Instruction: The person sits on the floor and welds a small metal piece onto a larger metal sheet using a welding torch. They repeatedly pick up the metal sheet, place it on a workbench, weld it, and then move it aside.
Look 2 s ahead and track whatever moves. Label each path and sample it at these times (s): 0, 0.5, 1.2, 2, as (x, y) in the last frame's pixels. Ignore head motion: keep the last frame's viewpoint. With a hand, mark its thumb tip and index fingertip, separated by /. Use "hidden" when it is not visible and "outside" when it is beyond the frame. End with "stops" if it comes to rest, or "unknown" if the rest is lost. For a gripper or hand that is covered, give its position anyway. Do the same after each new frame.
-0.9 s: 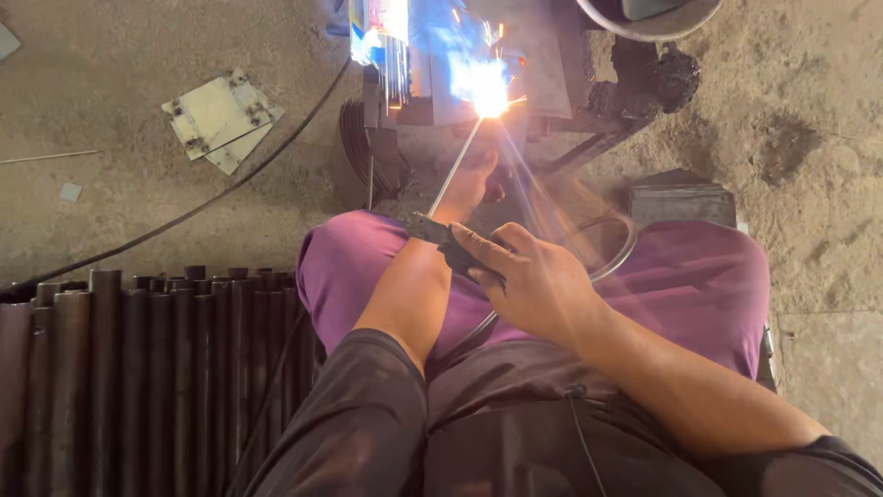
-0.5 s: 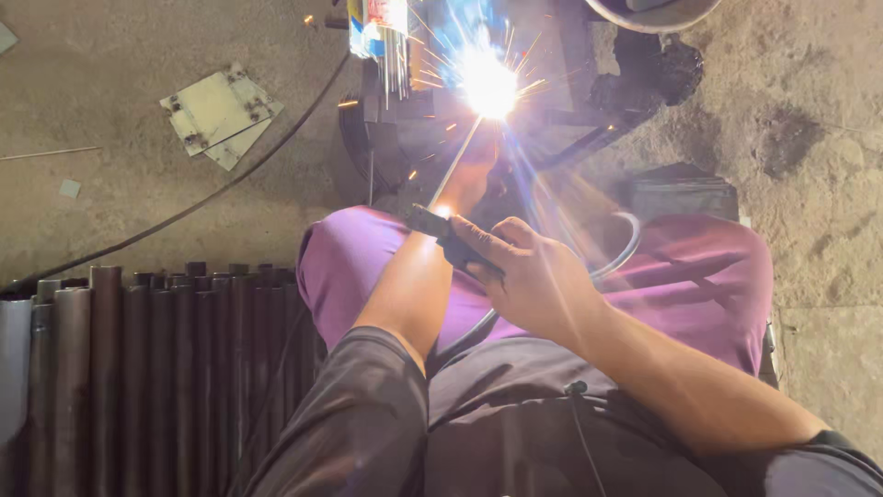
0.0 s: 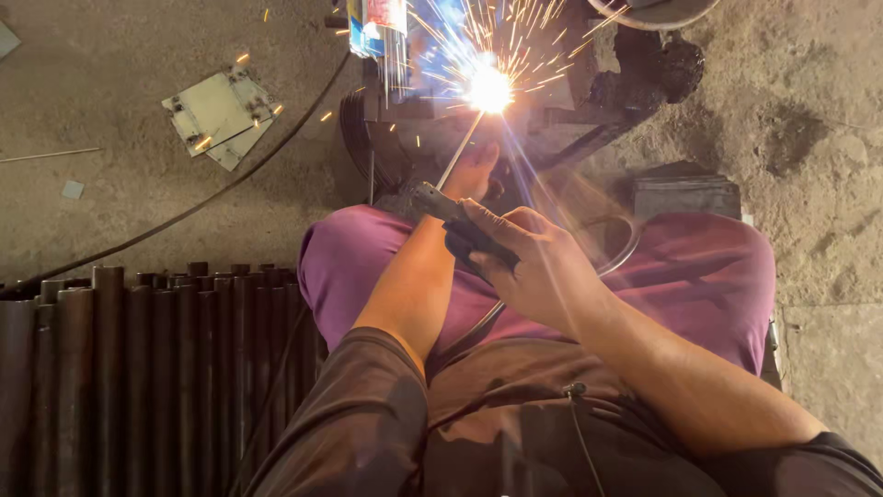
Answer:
black welding electrode holder with rod: (466, 228) (471, 224) (480, 220) (662, 135)
left hand: (496, 141)/(506, 147) (496, 137)/(503, 144) (497, 136)/(500, 149) (492, 154)/(481, 173)
right hand: (481, 260)/(468, 200) (481, 260)/(470, 199) (486, 260)/(475, 198) (641, 159)/(681, 111)

